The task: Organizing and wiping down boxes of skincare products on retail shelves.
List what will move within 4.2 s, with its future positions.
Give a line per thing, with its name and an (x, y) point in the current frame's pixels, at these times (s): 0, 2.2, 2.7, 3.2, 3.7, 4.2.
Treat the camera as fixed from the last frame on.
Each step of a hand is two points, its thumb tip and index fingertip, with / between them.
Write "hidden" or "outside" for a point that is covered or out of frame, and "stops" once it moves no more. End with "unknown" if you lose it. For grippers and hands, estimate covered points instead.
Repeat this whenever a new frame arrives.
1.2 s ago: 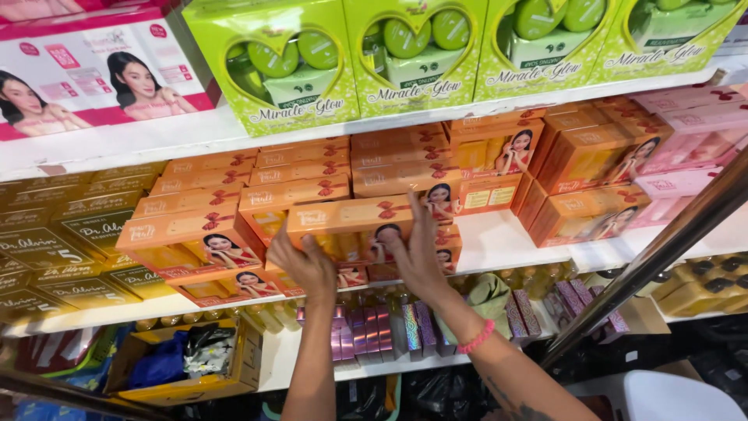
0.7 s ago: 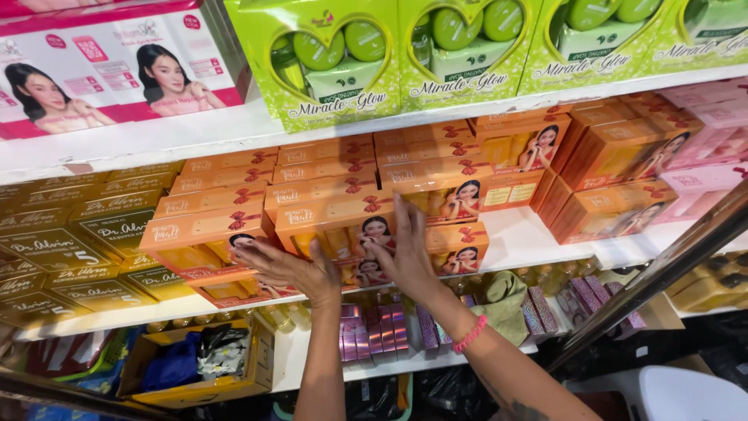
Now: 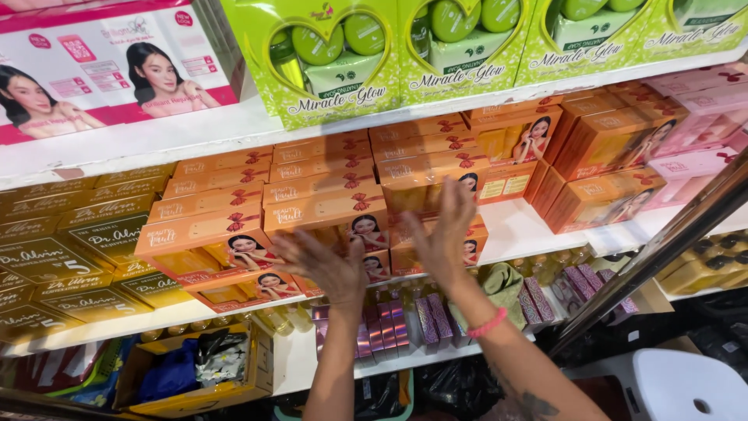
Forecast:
orange Beauty Vault skincare box: hidden hidden hidden hidden (556, 133) (559, 169)
left hand: (361, 243)/(296, 233) (530, 117)/(505, 108) unknown

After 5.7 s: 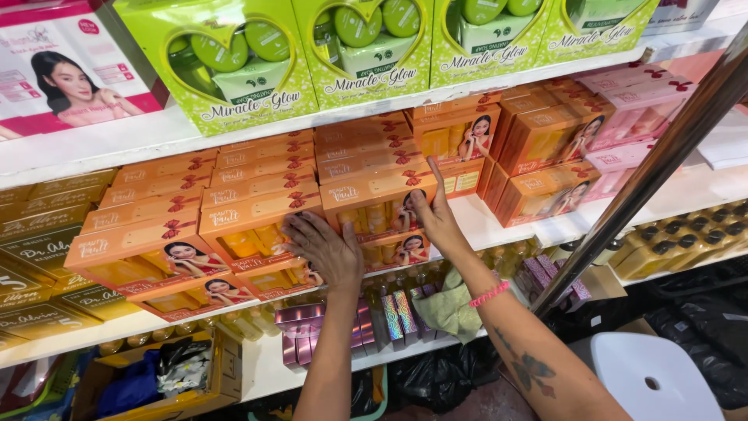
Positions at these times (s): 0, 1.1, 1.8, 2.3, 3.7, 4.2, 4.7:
orange Beauty Vault skincare box: (380, 201) (384, 203) (397, 208) stops
left hand: (348, 224)/(305, 215) (349, 233)/(310, 220) (429, 257)/(404, 232) (513, 272)/(498, 235) (482, 121)/(458, 95) (470, 100)/(440, 81) (474, 101)/(438, 89)
right hand: (413, 193)/(434, 159) (419, 210)/(438, 181) (448, 225)/(482, 184) (531, 225)/(555, 196) (506, 93)/(519, 59) (501, 87)/(513, 56) (509, 86)/(515, 63)

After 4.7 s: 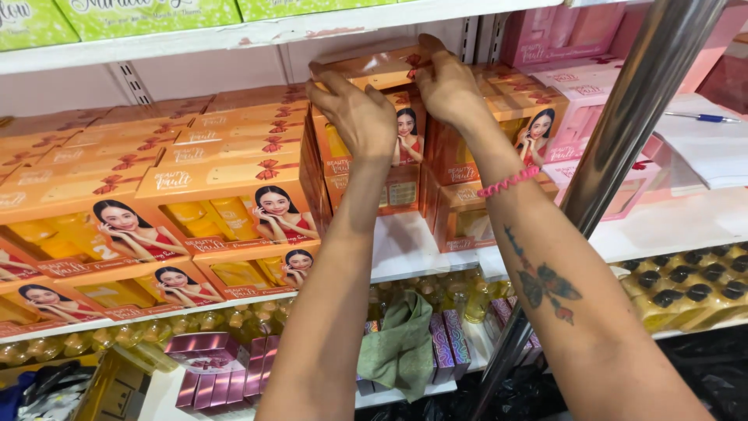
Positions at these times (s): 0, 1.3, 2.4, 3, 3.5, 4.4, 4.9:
orange Beauty Vault skincare box: (369, 68) (350, 186) (355, 263) (351, 211) (354, 179) (320, 155) (245, 72)
orange Beauty Vault skincare box: (379, 129) (379, 129) (379, 129) (379, 129) (379, 129) (372, 143) (371, 137)
left hand: (370, 88)/(316, 67) (409, 308)/(324, 278) (385, 312)/(351, 272) (384, 275)/(370, 227) (379, 242)/(364, 201) (389, 249)/(394, 200) (394, 258)/(389, 204)
right hand: (420, 74)/(430, 49) (473, 235)/(466, 193) (452, 287)/(453, 243) (423, 255)/(433, 211) (400, 225)/(402, 184) (375, 151)/(372, 116) (393, 149)/(388, 96)

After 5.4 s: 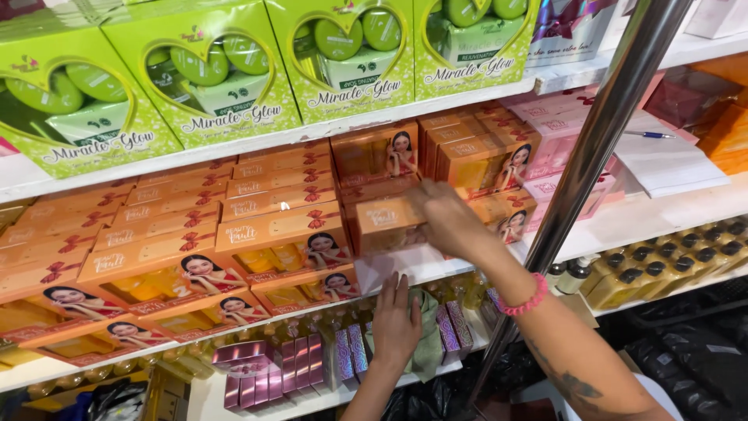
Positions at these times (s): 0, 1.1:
left hand: (415, 299)/(400, 276) (412, 265)/(386, 239)
right hand: (422, 224)/(408, 194) (388, 174)/(384, 131)

